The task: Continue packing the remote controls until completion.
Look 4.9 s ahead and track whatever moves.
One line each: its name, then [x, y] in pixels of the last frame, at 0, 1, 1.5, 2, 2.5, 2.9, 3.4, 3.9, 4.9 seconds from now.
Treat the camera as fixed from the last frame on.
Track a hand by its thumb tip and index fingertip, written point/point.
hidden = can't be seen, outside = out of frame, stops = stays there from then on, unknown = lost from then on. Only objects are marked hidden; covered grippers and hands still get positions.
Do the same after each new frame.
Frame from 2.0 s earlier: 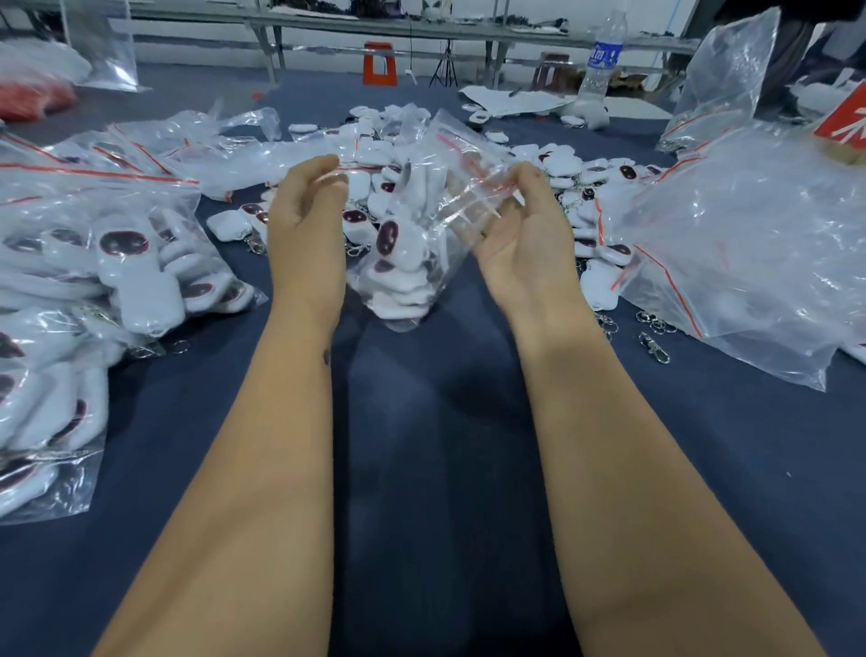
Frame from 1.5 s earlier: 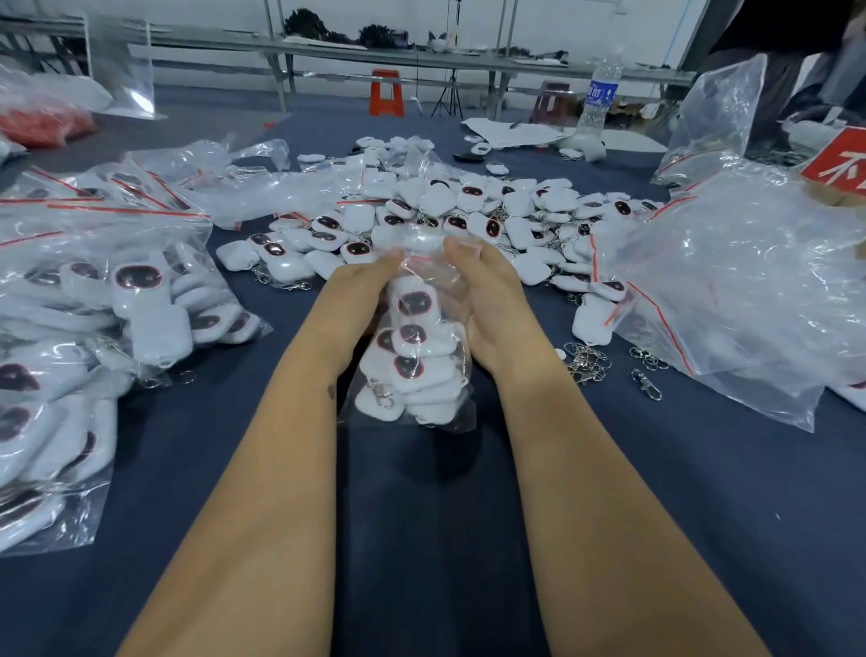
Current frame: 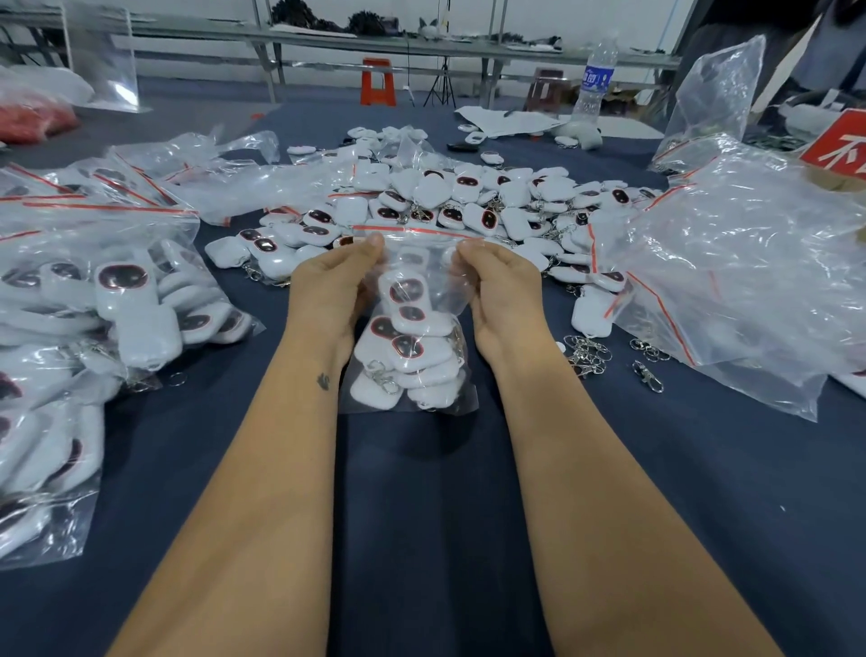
clear zip bag full of white remotes: [410, 325] [413, 321] [413, 329] [412, 321] [413, 327] [414, 333] [351, 313] [88, 299] [88, 299]
left hand: [381, 240]/[391, 255] [400, 241]/[405, 255] [411, 258]/[416, 256] [371, 238]/[393, 260] [405, 250]/[400, 271] [374, 235]/[403, 257] [269, 196]/[301, 215] [98, 80]/outside [329, 226]/[337, 213]
right hand: [457, 253]/[455, 250] [422, 252]/[425, 251] [414, 260]/[417, 256] [437, 246]/[416, 266] [417, 261]/[407, 264] [448, 234]/[420, 271] [298, 304]/[314, 235] [245, 205]/[273, 170] [410, 226]/[412, 224]

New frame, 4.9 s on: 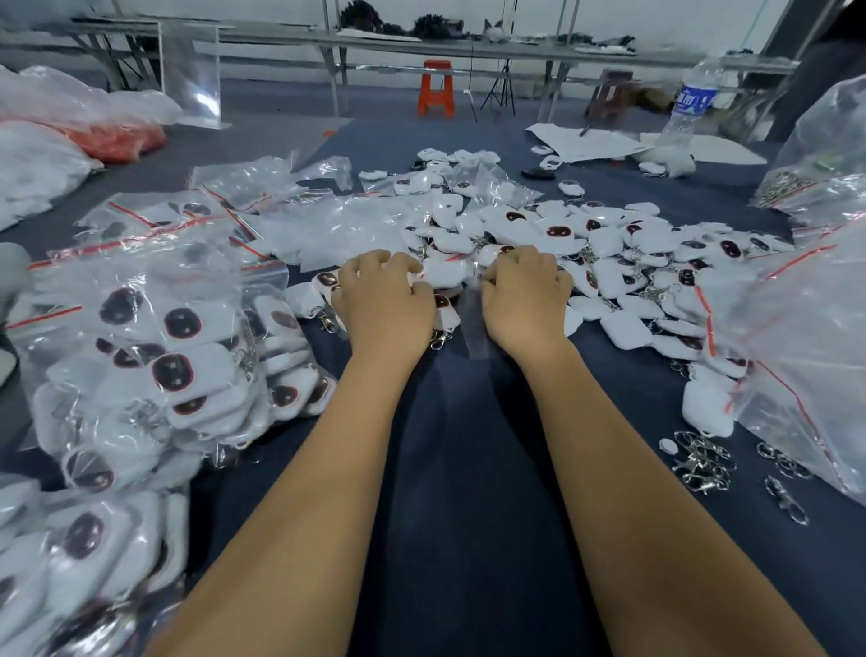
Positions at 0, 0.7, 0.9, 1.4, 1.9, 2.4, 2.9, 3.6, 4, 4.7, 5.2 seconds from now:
clear zip bag with red seal: [474, 314] [505, 364] [486, 350] [482, 368] [524, 378] [437, 343] [486, 341] [495, 320] [450, 308] [448, 311] [431, 309]
white keychain remote: hidden hidden hidden hidden hidden hidden hidden [519, 355] [524, 356] [559, 307] [529, 318]
left hand: [409, 280]/[417, 264] [502, 332]/[528, 316] [471, 334]/[494, 303] [435, 332]/[459, 310] [491, 295]/[514, 290] [522, 347]/[535, 342] [454, 311]/[459, 305] [489, 328]/[477, 310] [423, 347]/[460, 312] [465, 356]/[489, 347] [456, 347]/[452, 329]
right hand: [492, 279]/[492, 275] [547, 302]/[534, 313] [631, 314]/[618, 308] [512, 319]/[499, 314] [546, 318]/[552, 354] [534, 337]/[523, 345] [545, 343]/[542, 347] [544, 335]/[541, 338] [545, 334]/[524, 314] [549, 333]/[557, 278] [505, 325]/[518, 309]

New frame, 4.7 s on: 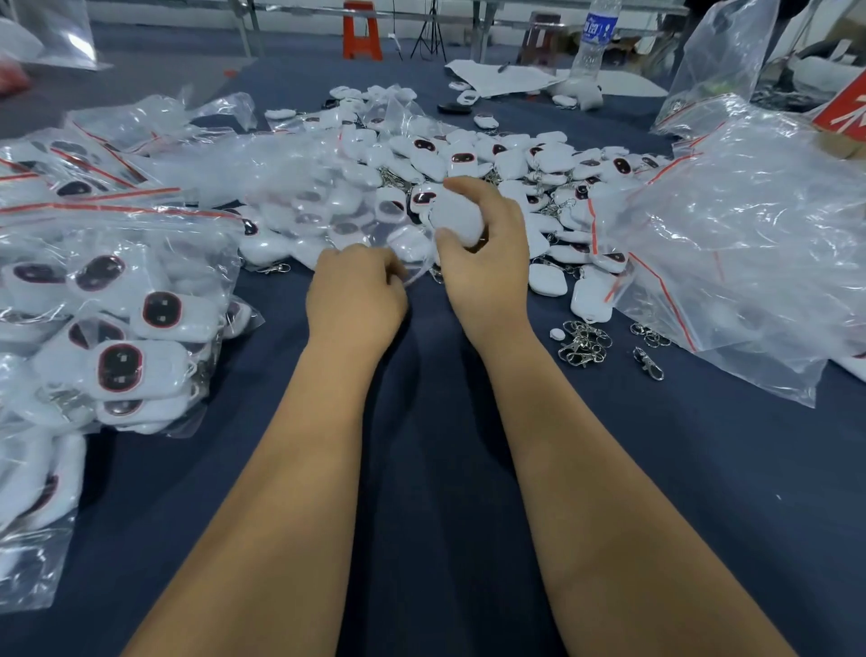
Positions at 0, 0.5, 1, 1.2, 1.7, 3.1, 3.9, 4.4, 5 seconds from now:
clear zip bag with red seal: [345, 224] [328, 223] [333, 222] [331, 222] [337, 217] [336, 218] [306, 250] stops
white keychain remote: [453, 214] [426, 226] [404, 244] [404, 243] [410, 245] [414, 252] [393, 247] hidden hidden
white keychain remote: hidden hidden hidden hidden hidden hidden hidden [448, 253] [444, 230]
left hand: [374, 274]/[399, 266] [365, 266]/[363, 252] [378, 256]/[388, 266] [385, 257]/[404, 269] [392, 243]/[391, 270] [401, 245]/[412, 251] [389, 248]/[383, 195] [383, 263]/[391, 215] [380, 263]/[395, 233]
right hand: [447, 240]/[447, 184] [402, 233]/[413, 217] [391, 250]/[401, 270] [404, 247]/[398, 265] [408, 263]/[400, 267] [414, 251]/[406, 261] [410, 234]/[401, 256] [453, 272]/[454, 234] [421, 234]/[446, 252]

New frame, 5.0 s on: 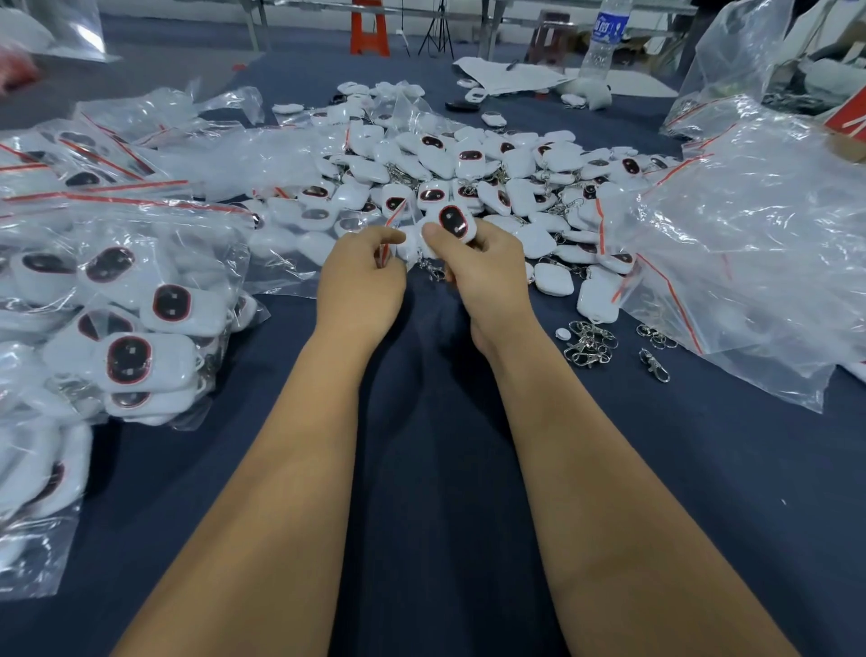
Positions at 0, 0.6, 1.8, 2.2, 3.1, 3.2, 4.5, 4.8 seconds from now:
clear zip bag with red seal: [314, 249] [315, 248] [314, 245] [315, 240] [331, 221] [337, 222] [308, 257] [312, 258]
white keychain remote: [452, 228] [431, 247] [422, 258] [444, 237] hidden hidden hidden hidden
white keychain remote: [525, 271] [525, 271] [525, 271] [514, 267] [495, 259] [490, 257] [437, 249] [432, 250]
left hand: [387, 259]/[402, 230] [397, 243]/[419, 247] [406, 252]/[407, 276] [403, 249]/[420, 248] [342, 215]/[317, 186] [351, 222]/[335, 174] [399, 242]/[406, 217] [416, 236]/[420, 229]
right hand: [428, 231]/[454, 249] [409, 252]/[416, 260] [422, 256]/[410, 240] [448, 228]/[451, 219] [494, 278]/[494, 255] [487, 269]/[496, 233] [438, 244]/[431, 236] [433, 246]/[421, 236]

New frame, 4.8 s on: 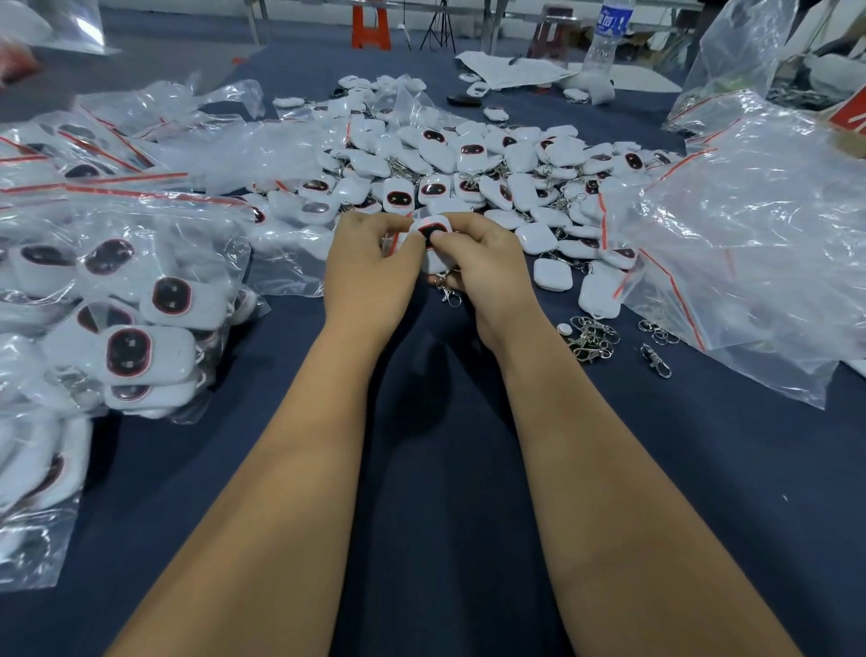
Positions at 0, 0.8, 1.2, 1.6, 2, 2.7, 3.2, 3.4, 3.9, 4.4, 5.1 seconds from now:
clear zip bag with red seal: [311, 252] [305, 253] [305, 250] [334, 224] [320, 253] [308, 256] stops
white keychain remote: [433, 244] [457, 207] [421, 220] hidden hidden hidden hidden hidden hidden hidden hidden
white keychain remote: [552, 274] [552, 274] [552, 274] [551, 275] [468, 245] [448, 234] [434, 245] [429, 247] [431, 248] [435, 238] [412, 233]
left hand: [416, 231]/[421, 224] [393, 236]/[385, 208] [405, 211]/[416, 202] [303, 209]/[307, 180] [402, 258]/[427, 248] [391, 244]/[407, 222] [409, 241]/[420, 259] [414, 236]/[431, 242] [421, 239]/[435, 238] [407, 233]/[427, 226] [415, 234]/[401, 172]
right hand: [433, 241]/[422, 230] [461, 212]/[469, 197] [407, 245]/[396, 249] [507, 280]/[517, 251] [502, 233]/[487, 214] [436, 253]/[447, 213] [428, 265]/[428, 227] [430, 247]/[421, 224] [434, 249]/[419, 225] [438, 238]/[434, 220] [419, 229]/[404, 217]

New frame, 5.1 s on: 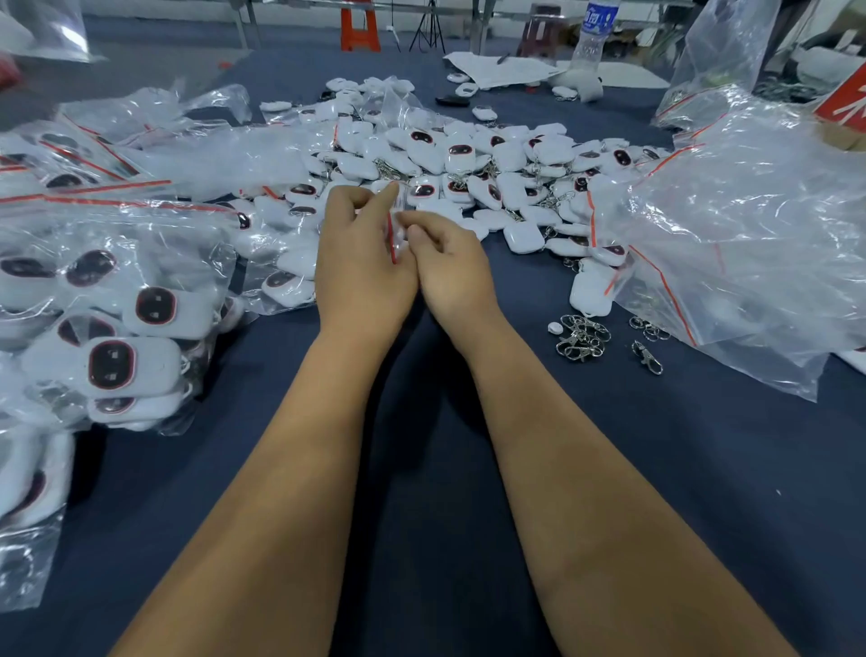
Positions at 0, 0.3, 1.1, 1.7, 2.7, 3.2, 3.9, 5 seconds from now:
clear zip bag with red seal: [300, 260] [293, 209] [296, 261] [299, 262] [299, 263] [298, 262] [294, 260] [286, 261]
white keychain remote: hidden [458, 232] [441, 213] [424, 242] [421, 250] [421, 250] [423, 208] [396, 223]
left hand: [403, 236]/[388, 175] [302, 213]/[251, 148] [386, 250]/[413, 254] [405, 250]/[414, 268] [409, 244]/[395, 276] [408, 245]/[390, 279] [398, 249]/[392, 183] [381, 230]/[394, 191]
right hand: [408, 232]/[393, 219] [463, 210]/[461, 182] [433, 228]/[443, 213] [423, 264]/[424, 232] [428, 246]/[418, 238] [426, 246]/[415, 235] [435, 220]/[456, 215] [397, 224]/[419, 213]

